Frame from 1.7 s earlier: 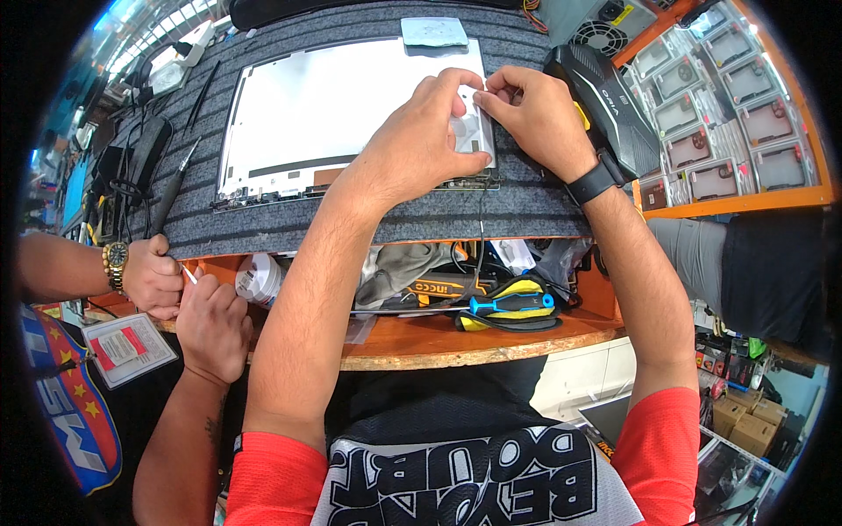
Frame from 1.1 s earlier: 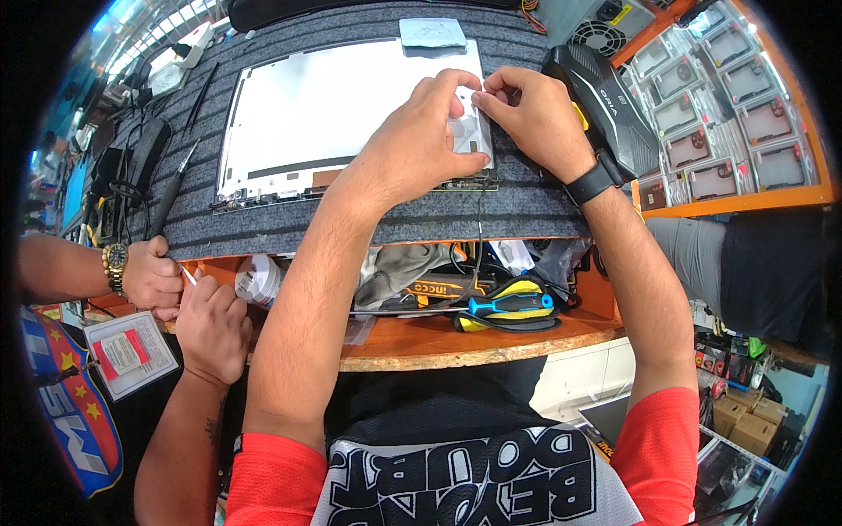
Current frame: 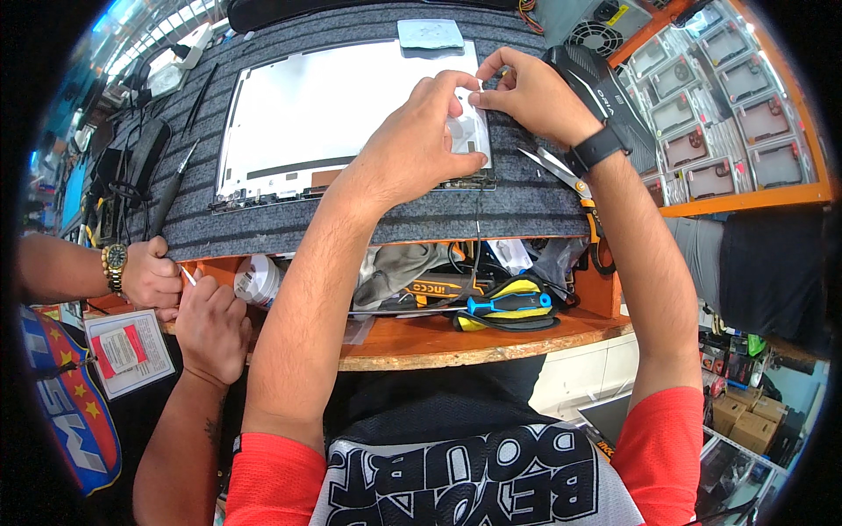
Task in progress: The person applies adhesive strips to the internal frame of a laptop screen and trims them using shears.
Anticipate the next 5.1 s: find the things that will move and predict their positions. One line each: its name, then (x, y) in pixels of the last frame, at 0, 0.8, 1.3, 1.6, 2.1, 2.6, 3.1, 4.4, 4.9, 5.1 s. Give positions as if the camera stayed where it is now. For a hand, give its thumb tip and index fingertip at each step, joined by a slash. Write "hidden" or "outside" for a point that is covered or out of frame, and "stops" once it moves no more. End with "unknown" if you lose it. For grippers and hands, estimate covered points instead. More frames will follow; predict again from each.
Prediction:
small white adhesive strip: (476, 88) (479, 90) (478, 89) hidden hidden hidden (449, 66) (453, 80) stops
left hand: (478, 160)/(472, 88) (478, 161)/(475, 87) (477, 160)/(473, 86) (480, 162)/(473, 87) (470, 151)/(466, 88) (447, 130)/(458, 80) (437, 112)/(441, 73) (433, 119)/(447, 82) stops
right hand: (472, 101)/(483, 79) (472, 99)/(492, 92) (473, 94)/(492, 88) (500, 66)/(523, 80) (540, 180)/(504, 163) (528, 172)/(487, 161) (521, 100)/(502, 87) (473, 86)/(480, 79) stops

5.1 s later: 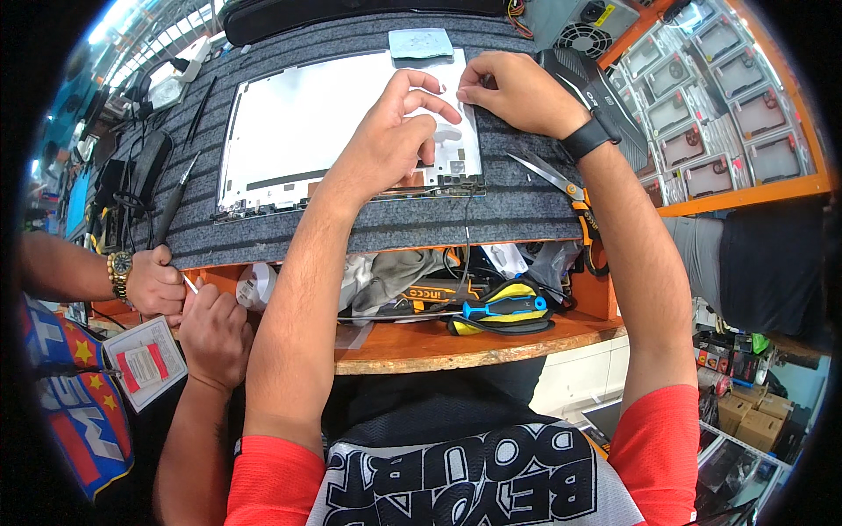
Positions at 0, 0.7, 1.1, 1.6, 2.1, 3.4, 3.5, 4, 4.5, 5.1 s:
small white adhesive strip: (442, 88) (444, 88) (443, 87) (442, 86) (434, 85) (437, 84) (438, 89) (421, 86) (399, 84) hidden
left hand: (425, 127)/(437, 89) (427, 128)/(437, 90) (427, 128)/(437, 89) (432, 130)/(444, 101) (419, 126)/(428, 88) (435, 108)/(441, 102) (431, 109)/(437, 99) (407, 117)/(418, 91) (377, 118)/(386, 91) (370, 104)/(379, 79)
right hand: (461, 93)/(468, 86) (460, 88)/(468, 83) (462, 88)/(469, 82) (454, 94)/(468, 82) (454, 99)/(470, 86) (459, 96)/(476, 90) (459, 96)/(476, 90) (467, 46)/(478, 49) (482, 61)/(474, 57) (505, 105)/(467, 90)

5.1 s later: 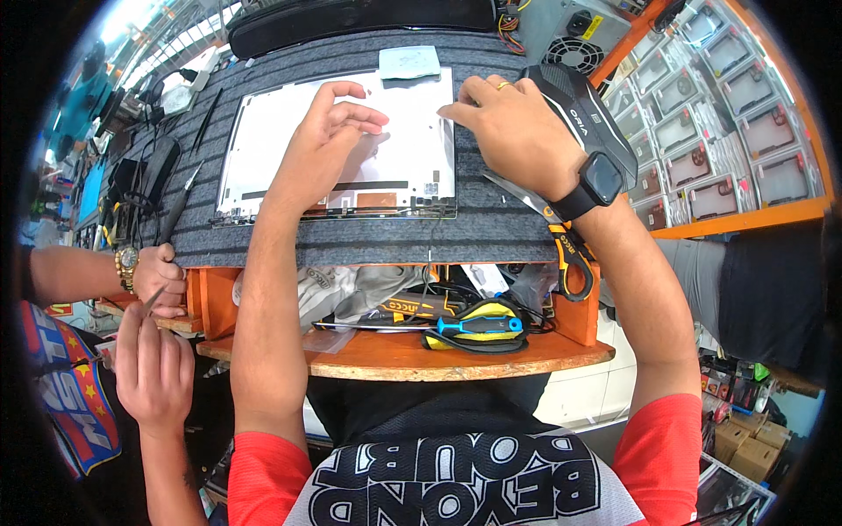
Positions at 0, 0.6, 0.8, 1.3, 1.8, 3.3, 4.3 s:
left hand: (356, 123)/(367, 98) (343, 123)/(355, 89) (343, 128)/(357, 95) (345, 143)/(362, 104) (348, 142)/(364, 103) (422, 237)/(437, 226) (463, 427)/(511, 380)
right hand: (489, 123)/(452, 109) (496, 138)/(468, 112) (494, 118)/(464, 97) (485, 112)/(458, 95) (494, 144)/(463, 119) (630, 280)/(633, 250) (572, 366)/(567, 341)

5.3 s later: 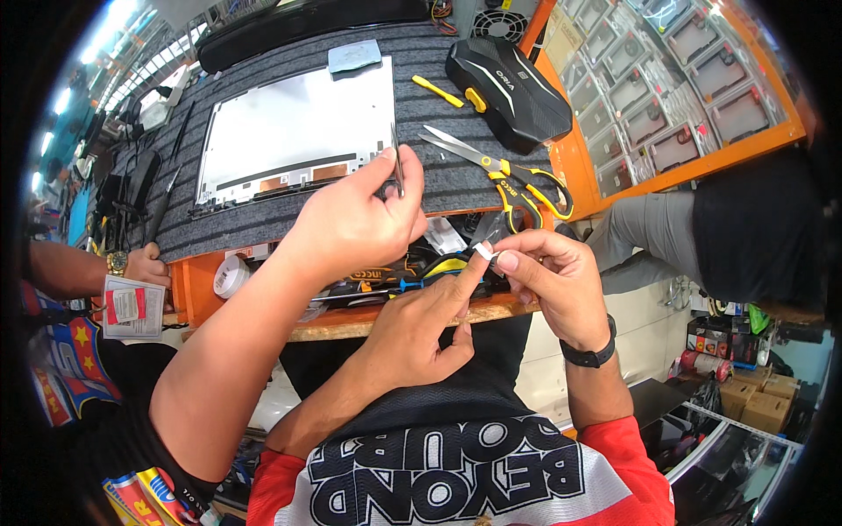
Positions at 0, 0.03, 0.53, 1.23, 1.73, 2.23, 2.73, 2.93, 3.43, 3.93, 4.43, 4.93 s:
small white adhesive strip: (485, 251) (485, 251) (531, 204) hidden hidden hidden hidden hidden hidden hidden hidden hidden
left hand: (456, 330)/(481, 244) (456, 331)/(480, 245) (466, 304)/(481, 231) unknown
right hand: (503, 259)/(494, 249) (502, 259)/(494, 249) (547, 207)/(542, 202) unknown

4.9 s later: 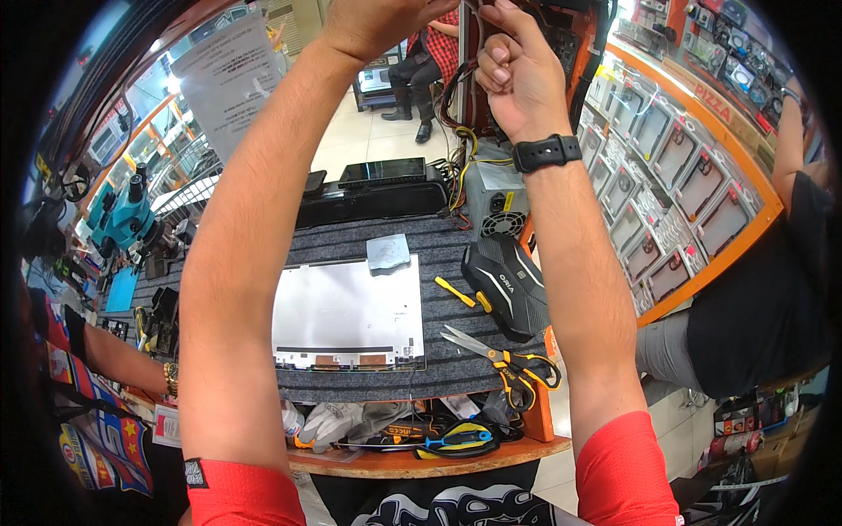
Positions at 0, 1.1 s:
right hand: (505, 7)/(478, 13) outside/(461, 4)

